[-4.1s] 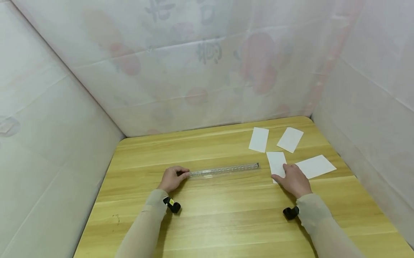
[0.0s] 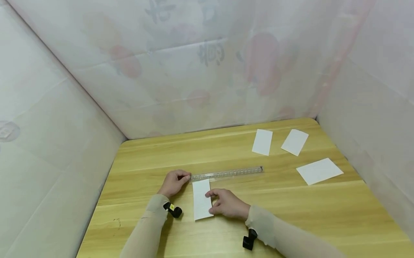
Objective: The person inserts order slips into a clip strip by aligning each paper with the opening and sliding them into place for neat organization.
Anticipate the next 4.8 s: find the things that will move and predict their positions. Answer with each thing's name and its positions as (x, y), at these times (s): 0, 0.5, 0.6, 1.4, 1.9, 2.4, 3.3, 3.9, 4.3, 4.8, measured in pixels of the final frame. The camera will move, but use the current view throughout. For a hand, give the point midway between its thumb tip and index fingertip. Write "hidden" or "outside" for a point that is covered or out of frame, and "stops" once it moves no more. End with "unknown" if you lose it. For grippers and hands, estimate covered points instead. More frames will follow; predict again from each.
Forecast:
white paper order slip: (202, 199) (201, 198) (201, 197) (200, 194) (200, 194) (199, 193) (202, 193) (206, 192) stops
right hand: (213, 206) (211, 204) (211, 204) (210, 199) (213, 196) (210, 196) (214, 196) (217, 195) (219, 195) (222, 195)

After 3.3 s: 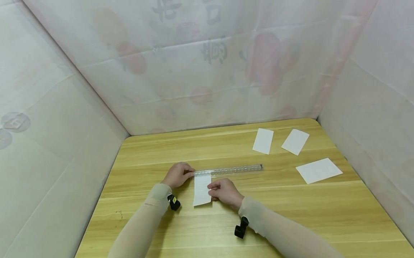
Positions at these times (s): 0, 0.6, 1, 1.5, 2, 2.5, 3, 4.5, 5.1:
white paper order slip: (202, 188) (206, 188) (207, 188) (209, 188) (211, 188) (212, 188) (214, 188) (215, 185) (216, 185)
right hand: (214, 192) (217, 192) (219, 191) (221, 191) (223, 190) (226, 190) stops

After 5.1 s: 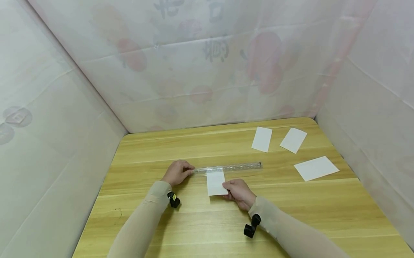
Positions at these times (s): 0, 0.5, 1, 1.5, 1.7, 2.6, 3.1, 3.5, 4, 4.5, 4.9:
white paper order slip: (216, 183) (219, 183) (218, 182) (219, 180) (221, 181) (224, 180) (226, 179) (227, 180) (227, 181) (226, 177) (226, 176)
right hand: (228, 187) (230, 186) (228, 184) (230, 182) (232, 182) (236, 182) (237, 181) (237, 182) (239, 176) stops

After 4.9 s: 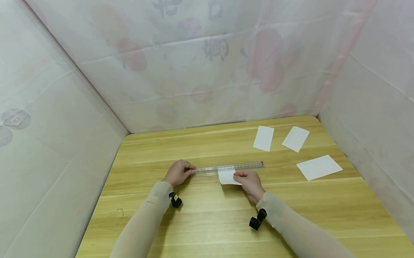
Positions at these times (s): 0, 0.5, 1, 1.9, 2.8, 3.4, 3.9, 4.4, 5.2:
white paper order slip: (228, 176) (227, 177) (228, 178) (229, 178) (235, 177) (236, 177) stops
right hand: (240, 177) (239, 176) (238, 177) (241, 178) (247, 177) (249, 177) stops

